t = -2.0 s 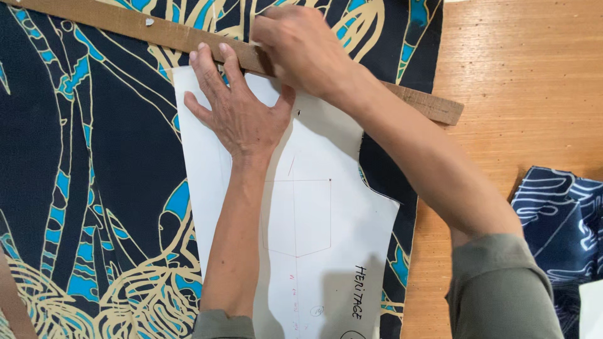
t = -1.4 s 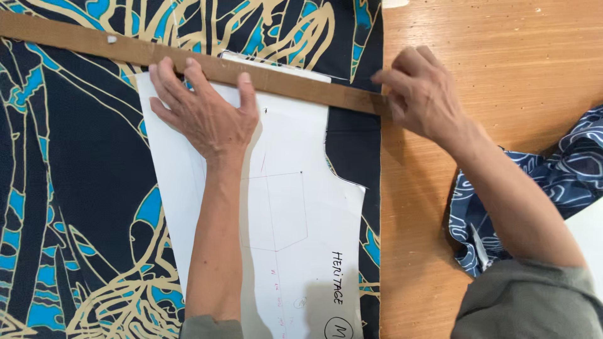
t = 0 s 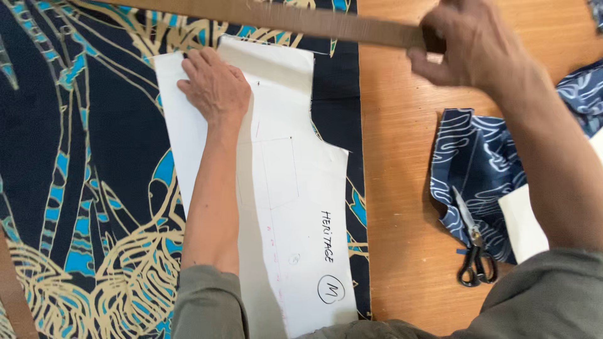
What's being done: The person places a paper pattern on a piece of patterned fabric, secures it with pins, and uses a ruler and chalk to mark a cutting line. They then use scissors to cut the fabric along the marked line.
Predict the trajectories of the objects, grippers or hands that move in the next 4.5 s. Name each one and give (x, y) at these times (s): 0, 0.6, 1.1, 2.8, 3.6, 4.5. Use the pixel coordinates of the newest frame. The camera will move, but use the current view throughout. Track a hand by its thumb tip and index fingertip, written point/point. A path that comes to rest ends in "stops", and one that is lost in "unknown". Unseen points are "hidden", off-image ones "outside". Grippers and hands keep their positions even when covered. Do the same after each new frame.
long wooden ruler: (231, 11) (212, 201) (357, 216) outside stops
white paper shirt pattern marked HERITAGE M: (267, 188) (267, 188) (273, 205) (277, 283) (274, 278) (348, 250)
left hand: (228, 67)/(215, 63) (249, 202)/(229, 186) (220, 297)/(216, 285) (242, 313)/(235, 310) unknown
right hand: (417, 49)/(432, 41) (325, 297)/(337, 275) (376, 299)/(387, 293) (284, 332)/(280, 329) (285, 328)/(281, 321) (240, 301)/(244, 298)

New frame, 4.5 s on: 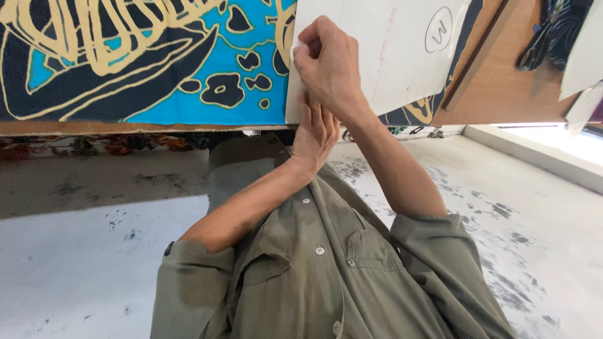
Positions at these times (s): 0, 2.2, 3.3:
white paper shirt pattern marked HERITAGE M: (386, 47) (399, 3) (335, 28)
left hand: (326, 118)/(327, 96) (333, 102)/(338, 74) (372, 84)/(377, 74)
right hand: (302, 44)/(307, 41) outside (438, 87)/(442, 88)

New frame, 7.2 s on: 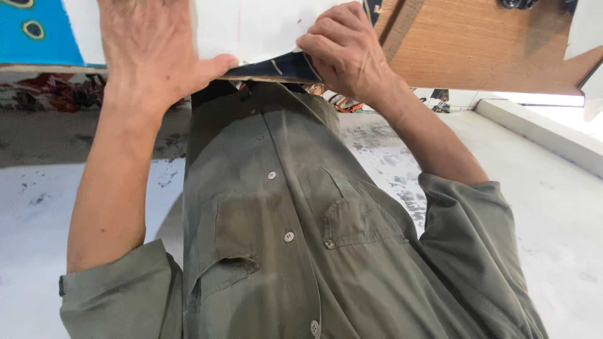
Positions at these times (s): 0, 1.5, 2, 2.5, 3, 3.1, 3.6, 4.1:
long wooden ruler: (401, 28) (401, 28) (401, 28) outside outside outside outside outside
white paper shirt pattern marked HERITAGE M: (245, 26) (255, 26) outside outside stops
round white tailor's chalk: hidden hidden hidden (378, 85) (345, 97) (336, 100) (305, 111) (314, 121)
left hand: (221, 61)/outside (253, 66)/outside (248, 68)/outside (312, 7)/outside outside outside outside outside
right hand: (314, 46)/(306, 45) (330, 58)/(328, 48) (407, 56)/(411, 42) (366, 79)/(366, 76) (286, 104)/(313, 96) (281, 105)/(306, 97) (280, 117)/(310, 107) (286, 121)/(313, 111)

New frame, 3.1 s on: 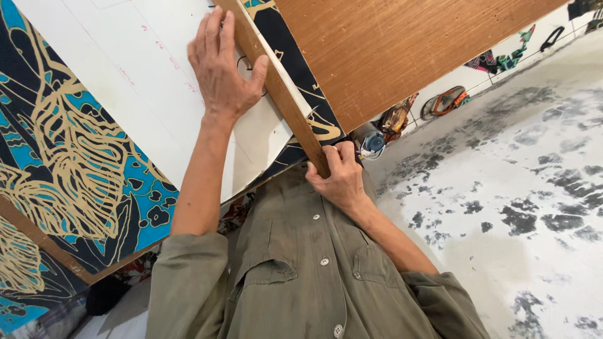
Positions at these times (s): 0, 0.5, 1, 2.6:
long wooden ruler: (256, 49) (276, 77) (280, 84) (254, 31)
round white tailor's chalk: (347, 135) (331, 156) (345, 159) hidden
left hand: (265, 59)/(229, 14) (269, 70)/(241, 27) (272, 79)/(236, 35) (293, 94)/(254, 24)
right hand: (311, 164)/(324, 147) (316, 172)/(331, 153) (322, 172)/(335, 155) unknown

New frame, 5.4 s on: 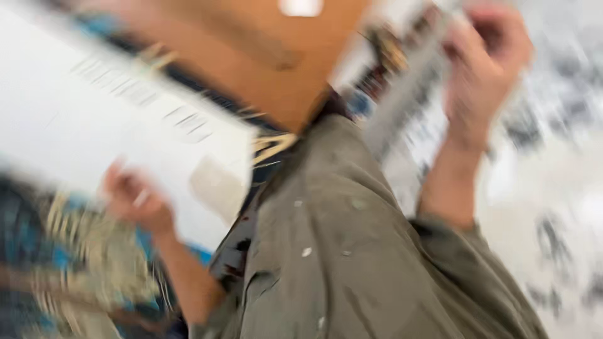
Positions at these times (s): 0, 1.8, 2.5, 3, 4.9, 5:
white paper shirt pattern marked HERITAGE M: (104, 127) (81, 94) (69, 110) outside outside outside
left hand: (134, 179)/(116, 159) (76, 81)/(31, 76) (72, 158)/(44, 153) outside outside outside
right hand: (459, 30)/(471, 26) outside (128, 71)/(122, 71) (299, 15)/(298, 7) outside outside

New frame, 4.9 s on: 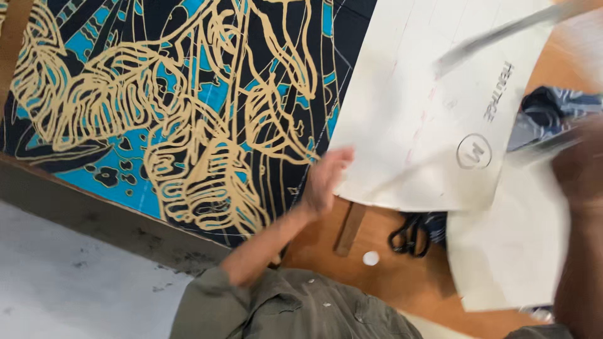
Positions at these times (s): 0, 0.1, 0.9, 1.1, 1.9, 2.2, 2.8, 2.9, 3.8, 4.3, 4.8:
black and white cardboard pocket template frame: (514, 99) (447, 141) (282, 59) (286, 33) (296, 60) (296, 68) (292, 66) (290, 67) (292, 74) (288, 78) (292, 72)
left hand: (339, 169)/(351, 157) (330, 149)/(349, 145) (238, 58)/(242, 35) (246, 5)/outside (252, 48)/(256, 16) (254, 66)/(263, 30) (257, 71)/(262, 36) (251, 65)/(255, 38) (255, 90)/(262, 54) (218, 52)/(219, 35) (228, 69)/(233, 49)
right hand: (504, 165)/(511, 161) (477, 179)/(482, 176) (309, 85)/(325, 65) (327, 38)/(329, 30) (329, 73)/(339, 57) (323, 85)/(332, 72) (327, 93)/(330, 86) (337, 110)/(335, 103) (309, 111)/(314, 107) (309, 111)/(316, 105) (338, 94)/(335, 82)

